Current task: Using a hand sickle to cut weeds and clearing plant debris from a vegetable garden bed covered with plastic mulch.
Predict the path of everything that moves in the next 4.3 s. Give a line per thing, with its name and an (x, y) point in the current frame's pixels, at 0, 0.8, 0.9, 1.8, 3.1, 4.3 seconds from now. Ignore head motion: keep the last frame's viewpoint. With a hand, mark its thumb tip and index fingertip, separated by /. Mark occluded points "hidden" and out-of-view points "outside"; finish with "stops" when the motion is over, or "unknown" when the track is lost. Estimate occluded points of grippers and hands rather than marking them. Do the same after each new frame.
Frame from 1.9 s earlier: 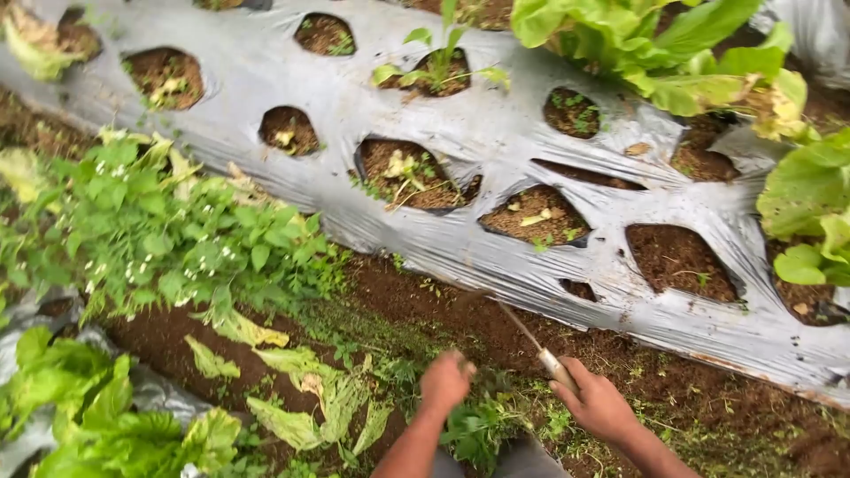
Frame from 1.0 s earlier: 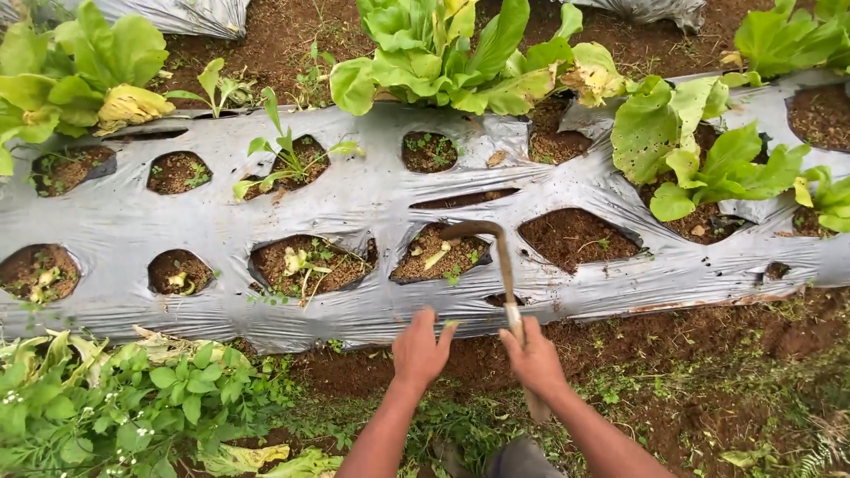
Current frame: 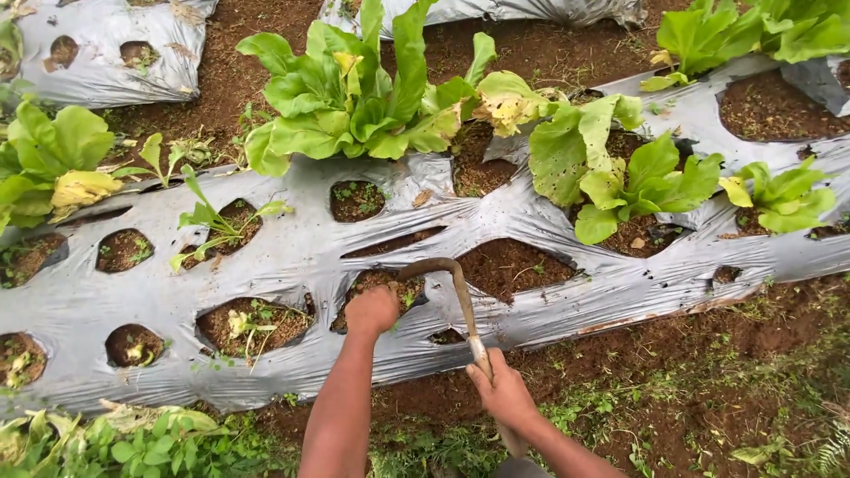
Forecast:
hand sickle with wooden handle: (471, 327) (468, 325) (467, 329) (426, 339) (447, 354) (464, 353)
small pale stem with root clump: hidden (378, 310) (352, 316) hidden (357, 291) (391, 289)
left hand: (392, 289)/(384, 305) (368, 326)/(375, 342) (349, 318)/(359, 333) (378, 297)/(363, 310) (362, 303)/(360, 313) (412, 304)/(394, 291)
right hand: (474, 371)/(476, 370) (469, 372)/(472, 370) (460, 374)/(463, 369) (409, 380)/(411, 379) (426, 397)/(429, 394) (443, 396)/(447, 394)

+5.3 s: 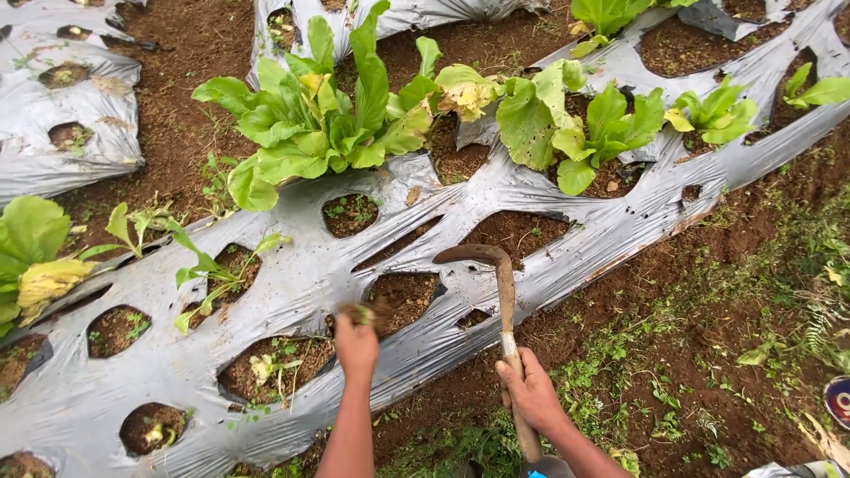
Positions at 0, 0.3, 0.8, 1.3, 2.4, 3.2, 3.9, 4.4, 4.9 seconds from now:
hand sickle with wooden handle: (506, 321) (533, 313) (616, 312) (684, 286) (398, 369) (384, 384) (407, 378) (346, 374) (350, 370)
small pale stem with root clump: (359, 315) (415, 286) hidden hidden hidden hidden hidden hidden hidden
pale lettuce stump with stringy stalks: (264, 368) (264, 368) (264, 368) (264, 368) (264, 368) (264, 368) (264, 367) (278, 370) (292, 373)
left hand: (369, 312)/(367, 316) (424, 288)/(417, 294) (506, 257)/(510, 248) (647, 313)/(659, 284) (336, 332)/(330, 336) (339, 355)/(343, 363) (253, 379)/(255, 382) (281, 360)/(292, 349) (289, 363)/(286, 365)
right hand: (501, 365)/(501, 362) (520, 356)/(522, 354) (593, 347)/(591, 348) (651, 321)/(651, 320) (399, 420)/(405, 416) (392, 428)/(398, 428) (409, 427)/(415, 424) (359, 416)/(363, 412) (358, 414)/(362, 408)

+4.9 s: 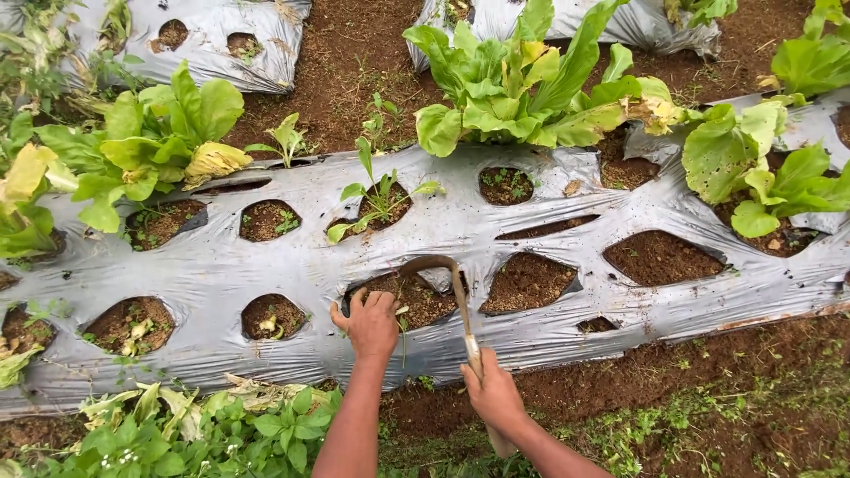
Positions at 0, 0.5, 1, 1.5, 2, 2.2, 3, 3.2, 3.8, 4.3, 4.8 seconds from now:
hand sickle with wooden handle: (467, 327) (443, 338) (439, 342) (434, 343) (436, 340) (434, 347) (479, 346) (463, 345) (445, 354) (518, 330) (503, 330)
pale lettuce stump with stringy stalks: (400, 313) (403, 320) (403, 325) (398, 322) (391, 316) (391, 317) (390, 320) (390, 321) stops
left hand: (398, 303)/(394, 305) (400, 318)/(399, 315) (406, 324)/(401, 319) (403, 332)/(401, 328) (392, 338)/(388, 318) (409, 315)/(393, 305) (381, 322)/(393, 317) (386, 329)/(389, 327) (383, 336)/(391, 329) (385, 341)/(391, 333) (389, 343)/(394, 334)
right hand: (467, 370)/(469, 366) (436, 385)/(440, 384) (435, 388)/(439, 385) (436, 387)/(439, 387) (439, 385)/(443, 383) (435, 389)/(440, 385) (476, 392)/(478, 387) (464, 393)/(467, 392) (450, 402)/(456, 398) (478, 364)/(491, 354) (463, 361)/(475, 349)

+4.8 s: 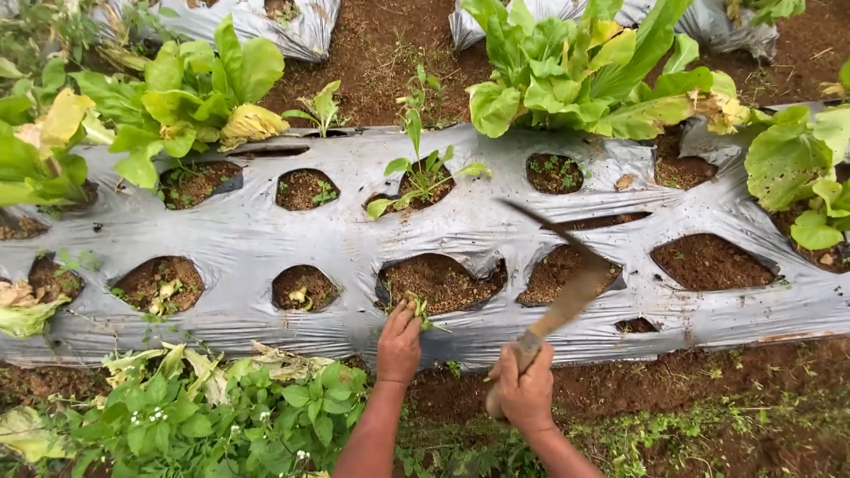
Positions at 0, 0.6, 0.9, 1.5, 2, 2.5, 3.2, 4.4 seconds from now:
hand sickle with wooden handle: (550, 321) (490, 336) (505, 320) (501, 344) (531, 342) (523, 347) (511, 332) (568, 321)
pale lettuce stump with stringy stalks: (418, 308) (415, 311) (412, 312) (429, 319) (445, 326) (439, 300) hidden hidden
left hand: (418, 325)/(424, 317) (417, 332)/(419, 323) (416, 334)/(414, 333) (436, 305)/(410, 295) (453, 311)/(429, 303) (437, 318)/(435, 325) (509, 440)/(501, 429) (446, 270)/(447, 267)
right hand: (506, 350)/(517, 338) (479, 379)/(484, 379) (487, 366)/(490, 366) (493, 391)/(494, 396) (517, 392)/(518, 396) (513, 399)/(513, 401) (499, 381)/(503, 386) (548, 362)/(548, 366)

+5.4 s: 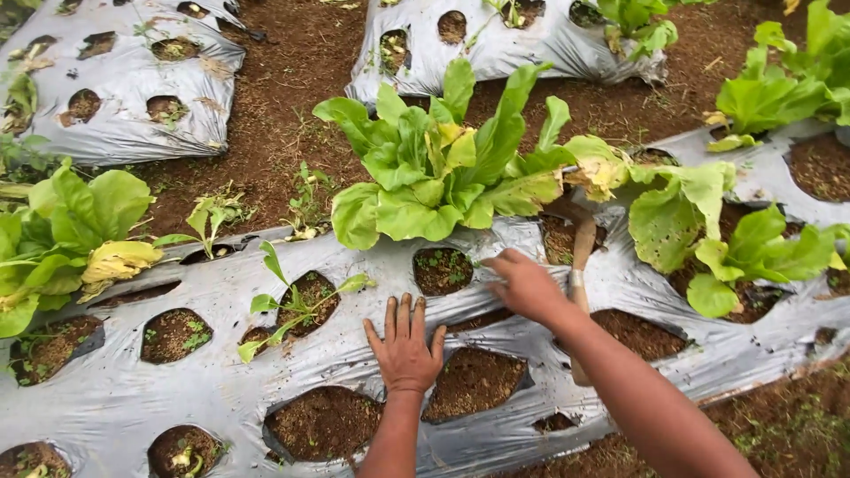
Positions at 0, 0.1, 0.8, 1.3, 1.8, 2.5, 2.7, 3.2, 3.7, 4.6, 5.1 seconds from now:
young leafy plant with long stems: (299, 307) (299, 307) (299, 307) (299, 307) (299, 307) (299, 307) (299, 307) (299, 307) (299, 307) (282, 295) (313, 266)
left hand: (444, 324)/(421, 299) (445, 331)/(421, 298) (446, 329)/(423, 297) (447, 331)/(422, 299) (448, 329)/(422, 298) (447, 329)/(422, 299) (446, 328)/(422, 300) (446, 329)/(422, 299) (447, 332)/(425, 303) (330, 358)/(290, 338) (328, 359)/(290, 336)
right hand: (490, 290)/(482, 267) (467, 285)/(464, 260) (474, 254)/(476, 261) (460, 257)/(452, 259) (457, 291)/(449, 266) (428, 288)/(430, 251) (448, 277)/(444, 267) (437, 270)/(434, 268) (423, 268)/(431, 271) (282, 320)/(286, 301) (296, 317)/(304, 310)

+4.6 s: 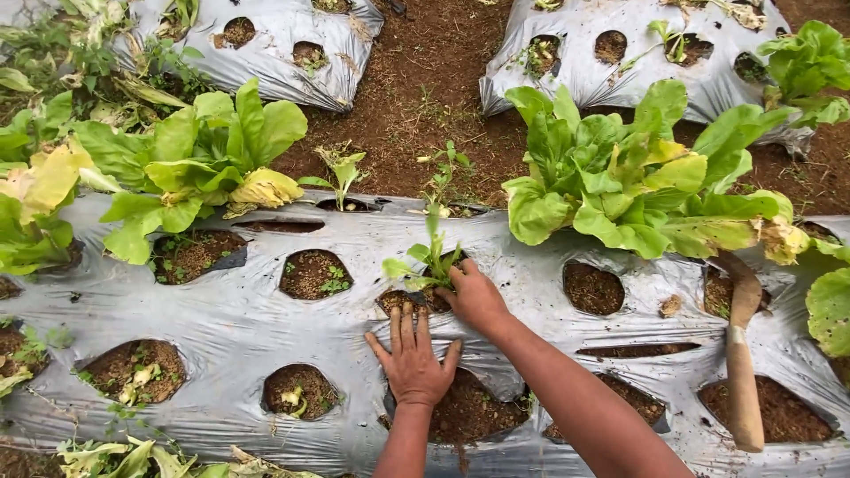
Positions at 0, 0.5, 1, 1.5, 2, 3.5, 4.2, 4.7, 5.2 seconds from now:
hand sickle with wooden handle: (737, 325) (737, 325) (737, 325) (737, 325) (737, 325) (723, 339) (545, 442) (364, 328) (328, 302)
young leafy plant with long stems: (430, 266) (473, 246) (480, 223) (456, 224) (436, 285) hidden hidden hidden hidden
left hand: (460, 342)/(421, 309) (459, 342)/(422, 307) (460, 341)/(421, 307) (459, 341)/(422, 308) (454, 343)/(432, 308) outside/(581, 446) (359, 446)/(327, 421) (329, 381)/(311, 375) (328, 383)/(313, 386)
right hand: (437, 291)/(439, 273) (456, 292)/(460, 288) (467, 266)/(467, 261) (452, 281)/(459, 281) (444, 334)/(454, 311) (727, 380)/(714, 383) outside (352, 393)/(369, 372) (324, 356)/(344, 340)

